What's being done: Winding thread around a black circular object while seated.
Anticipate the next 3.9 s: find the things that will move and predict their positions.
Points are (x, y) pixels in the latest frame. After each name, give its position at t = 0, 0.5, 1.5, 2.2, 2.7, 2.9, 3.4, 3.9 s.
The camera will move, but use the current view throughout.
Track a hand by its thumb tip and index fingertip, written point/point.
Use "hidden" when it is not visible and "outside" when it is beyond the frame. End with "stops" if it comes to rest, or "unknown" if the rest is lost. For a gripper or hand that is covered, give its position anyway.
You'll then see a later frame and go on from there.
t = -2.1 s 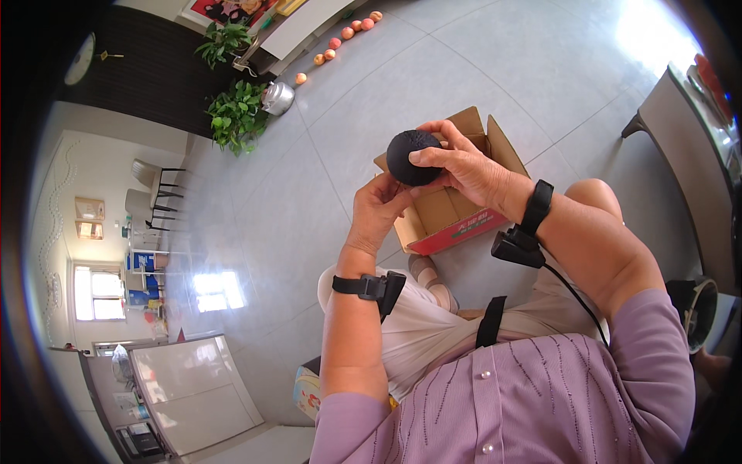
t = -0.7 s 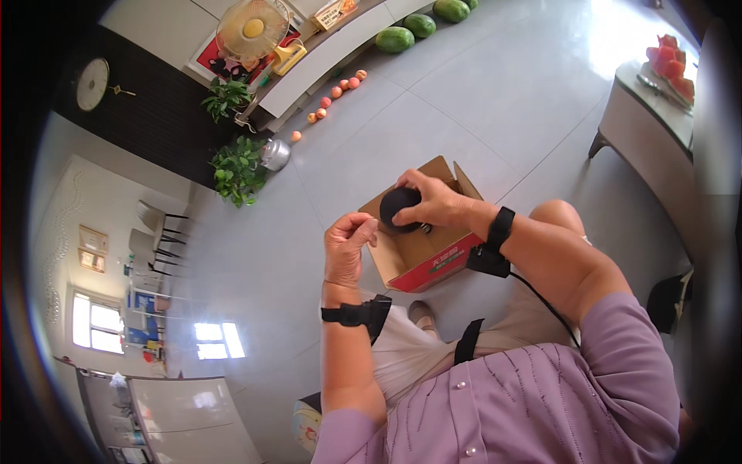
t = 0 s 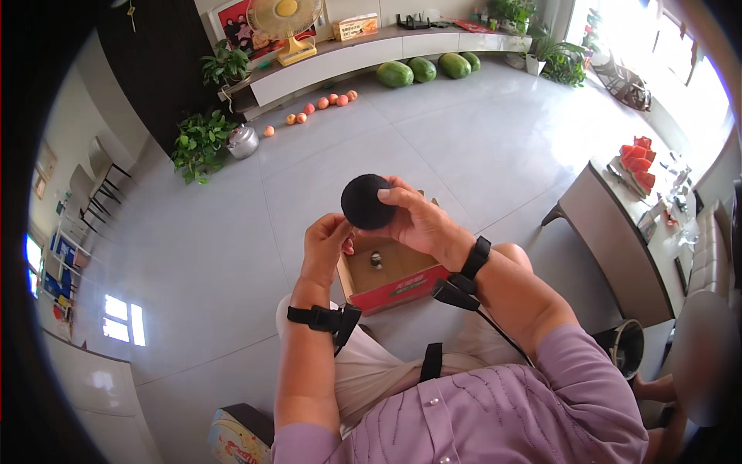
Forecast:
black ball of thread: (369, 202) (373, 204) (381, 198) (368, 250) (367, 218) (375, 211) (367, 249) (369, 211)
left hand: (351, 219)/(355, 222) (349, 228)/(349, 228) (368, 242)/(369, 245) (346, 224)/(347, 225) (351, 238)/(354, 232) (364, 247)/(364, 244) (347, 229)/(346, 227) (353, 230)/(353, 228)
right hand: (383, 193)/(367, 182) (372, 218)/(377, 180) (382, 195)/(393, 180) (368, 254)/(358, 228) (371, 213)/(369, 201) (370, 207)/(381, 195) (362, 254)/(361, 232) (375, 204)/(363, 193)

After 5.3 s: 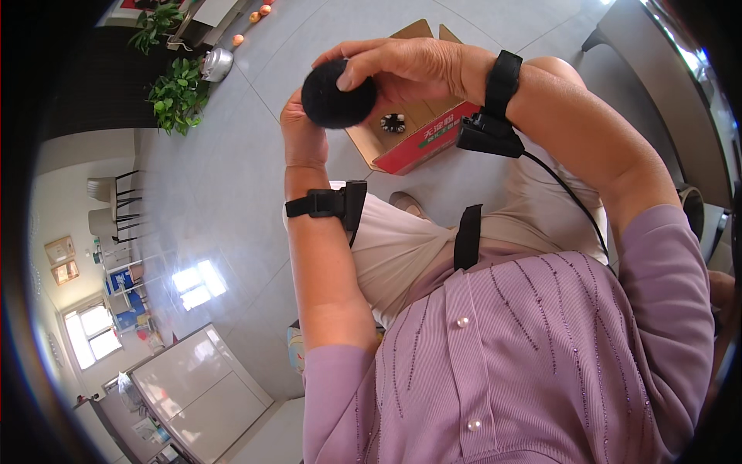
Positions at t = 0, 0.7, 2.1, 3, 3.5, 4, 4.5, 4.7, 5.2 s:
black ball of thread: (339, 94) (352, 58) (342, 53) (363, 97) (355, 122) (341, 60) (346, 75) (347, 55) (360, 84)
left hand: (322, 85)/(320, 75) (339, 97)/(341, 92) (340, 88)/(340, 89) (335, 96)/(330, 90) (331, 89)/(328, 87) (332, 87)/(336, 80) (330, 91)/(334, 81) (336, 91)/(342, 84) (322, 92)/(321, 89)
right hand: (339, 83)/(316, 79) (339, 65)/(351, 35) (337, 41)/(337, 38) (358, 109)/(348, 79) (357, 119)/(334, 101) (343, 45)/(334, 43) (345, 74)/(338, 57) (341, 44)/(347, 38) (358, 102)/(353, 66)

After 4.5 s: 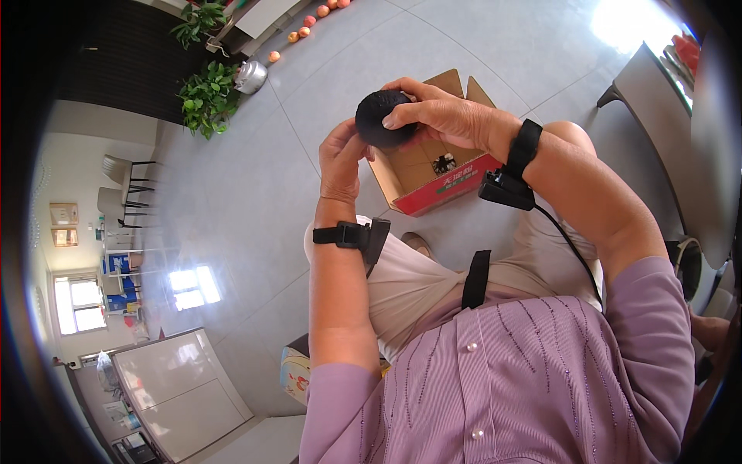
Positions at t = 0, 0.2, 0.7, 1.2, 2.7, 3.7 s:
black ball of thread: (386, 118) (390, 100) (396, 127) (384, 137) (386, 148) (395, 151)
right hand: (387, 118)/(379, 100) (388, 90)/(390, 82) (392, 144)/(390, 109) (390, 134)/(372, 125) (397, 137)/(370, 125) (401, 156)/(385, 131)

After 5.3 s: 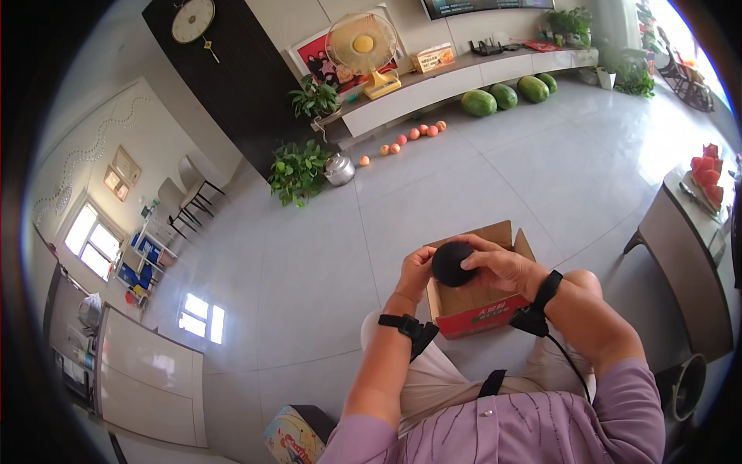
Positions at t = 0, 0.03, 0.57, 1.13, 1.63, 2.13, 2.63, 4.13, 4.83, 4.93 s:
black ball of thread: (454, 263) (454, 261) (471, 238) (460, 272) (454, 277) (461, 238) (457, 243) (455, 242) (451, 275) (451, 280)
left hand: (441, 252)/(443, 254) (441, 253)/(444, 255) (462, 274)/(461, 276) (448, 263)/(445, 265) (442, 253)/(443, 256) (449, 256)/(449, 261) (441, 257)/(442, 257) (450, 267)/(452, 267) (440, 258)/(438, 259) (440, 258)/(438, 259)
right hand: (463, 266)/(450, 247) (464, 263)/(450, 244) (469, 241)/(478, 221) (460, 282)/(459, 249) (459, 278)/(449, 258) (469, 237)/(464, 224) (453, 251)/(462, 225) (450, 244)/(462, 225) (447, 277)/(450, 258) (450, 280)/(448, 262)

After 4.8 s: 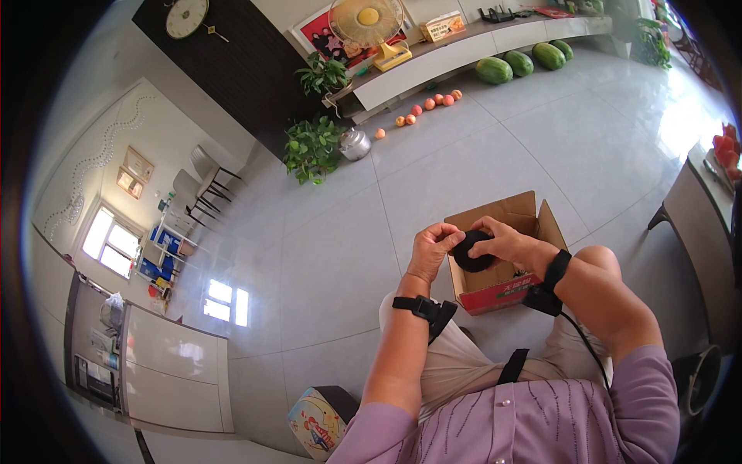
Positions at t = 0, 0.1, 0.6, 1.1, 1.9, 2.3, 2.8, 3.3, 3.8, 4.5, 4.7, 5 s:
black ball of thread: (473, 251) (472, 256) (474, 223) (477, 229) (477, 239) (472, 257) (475, 223) (476, 237) (474, 264) (473, 224) (480, 214) (480, 226)
left hand: (461, 232)/(459, 234) (461, 232)/(459, 233) (461, 227)/(466, 229) (463, 233)/(467, 233) (462, 237)/(461, 237) (458, 234)/(456, 235) (463, 237)/(464, 238) (464, 244)/(462, 244) (463, 242)/(459, 242) (459, 236)/(461, 234) (469, 247)/(471, 245) (468, 247)/(468, 246)
right hand: (469, 253)/(471, 232) (472, 256)/(469, 236) (483, 220)/(474, 204) (477, 231)/(476, 212) (472, 250)/(477, 220) (470, 259)/(466, 244) (480, 220)/(477, 204) (472, 245)/(477, 215) (471, 267)/(467, 247) (477, 220)/(473, 208) (480, 211)/(485, 200) (474, 232)/(491, 206)

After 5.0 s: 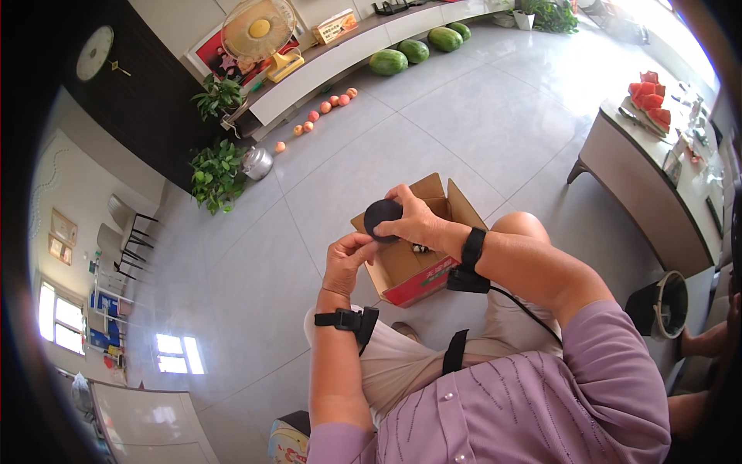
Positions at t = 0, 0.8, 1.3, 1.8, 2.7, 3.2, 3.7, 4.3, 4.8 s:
black ball of thread: (384, 220) (380, 251) (371, 218) (371, 217) (359, 215) (371, 219) (367, 230) (380, 222) (375, 227)
left hand: (376, 245)/(376, 244) (360, 231)/(362, 231) (354, 228)/(363, 225) (371, 230)/(372, 220) (357, 227)/(362, 216) (373, 232)/(373, 216) (370, 245)/(365, 223) (384, 237)/(378, 214) (380, 244)/(373, 221)
right hand: (378, 229)/(392, 198) (378, 250)/(369, 236) (375, 212)/(368, 201) (369, 224)/(372, 197) (340, 141)/(334, 112) unknown

